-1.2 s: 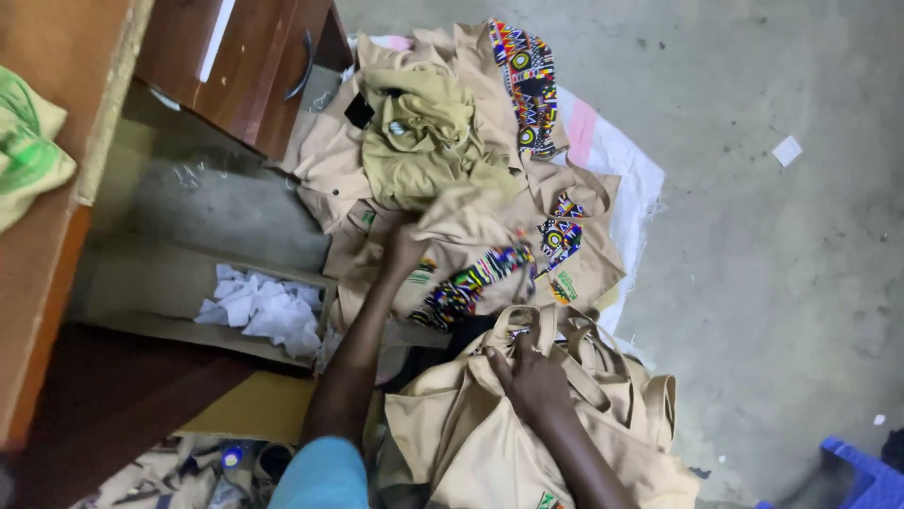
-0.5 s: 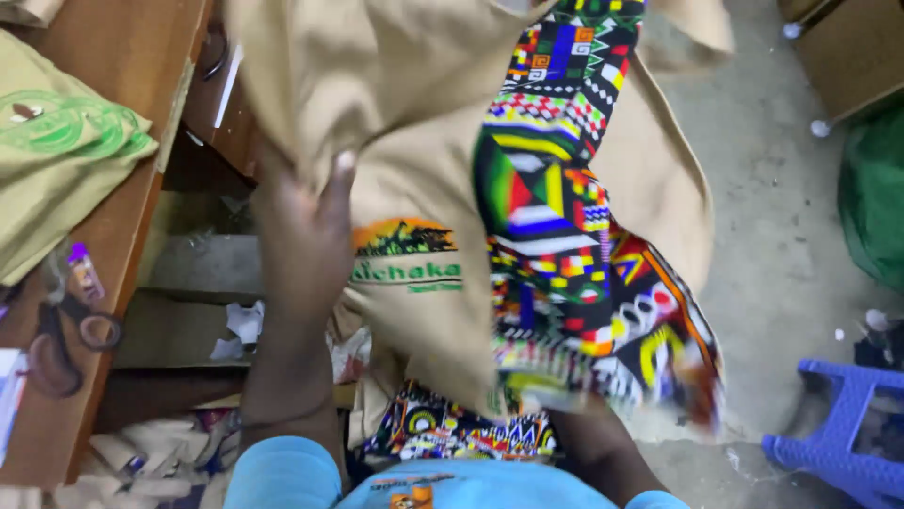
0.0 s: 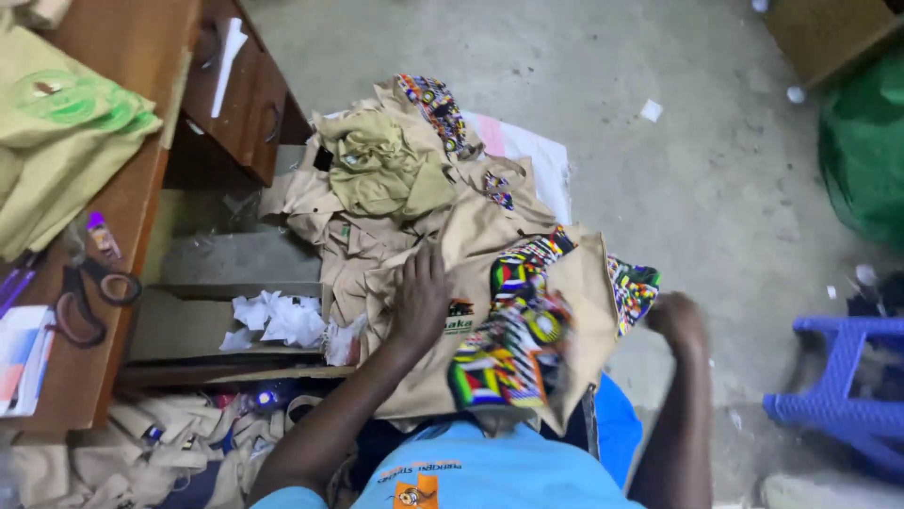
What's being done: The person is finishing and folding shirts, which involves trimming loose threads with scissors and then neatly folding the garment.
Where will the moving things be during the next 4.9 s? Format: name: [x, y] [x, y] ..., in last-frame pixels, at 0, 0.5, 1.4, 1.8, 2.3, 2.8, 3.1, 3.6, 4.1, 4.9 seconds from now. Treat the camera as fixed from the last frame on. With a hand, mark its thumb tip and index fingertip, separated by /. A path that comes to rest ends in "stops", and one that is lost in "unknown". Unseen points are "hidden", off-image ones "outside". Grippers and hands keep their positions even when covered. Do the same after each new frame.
beige Kichaka tote bag with colorful patterned trim: [501, 311] [487, 321] [484, 322] [486, 322] [468, 322] [472, 322] [478, 326] [478, 311] [483, 318] [467, 317]
purple thread snips: [16, 286] [16, 286] [16, 286] [16, 286] [16, 286] [16, 286] [16, 286] [16, 286] [183, 308] [461, 344]
left hand: [453, 284]/[443, 253] [508, 433]/[527, 408] [516, 418]/[487, 419] [473, 347]/[489, 344] [464, 325]/[466, 316] [464, 318]/[462, 327] [449, 314]/[448, 313] [128, 318]/[128, 305] [9, 280]/[16, 282] [477, 343]/[458, 302]
right hand: [649, 314]/[649, 310] [491, 265]/[507, 241] [519, 307]/[518, 316] [521, 308]/[502, 314] [515, 326]/[492, 323] [525, 343]/[506, 331] [527, 331]/[494, 326] [527, 314]/[490, 299] [525, 319]/[514, 311] [522, 326]/[506, 322]

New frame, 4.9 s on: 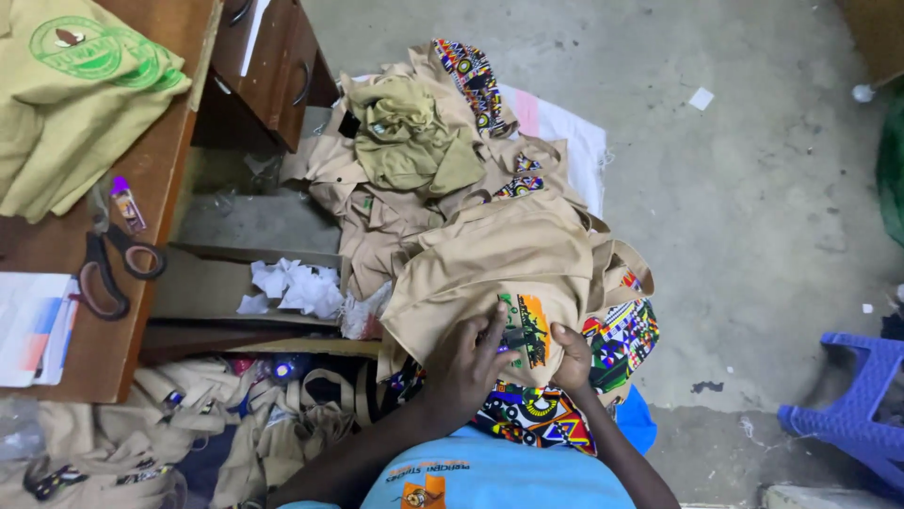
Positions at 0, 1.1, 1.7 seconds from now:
left hand: [513, 348]/[501, 306] [499, 327]/[502, 308] [491, 341]/[493, 317]

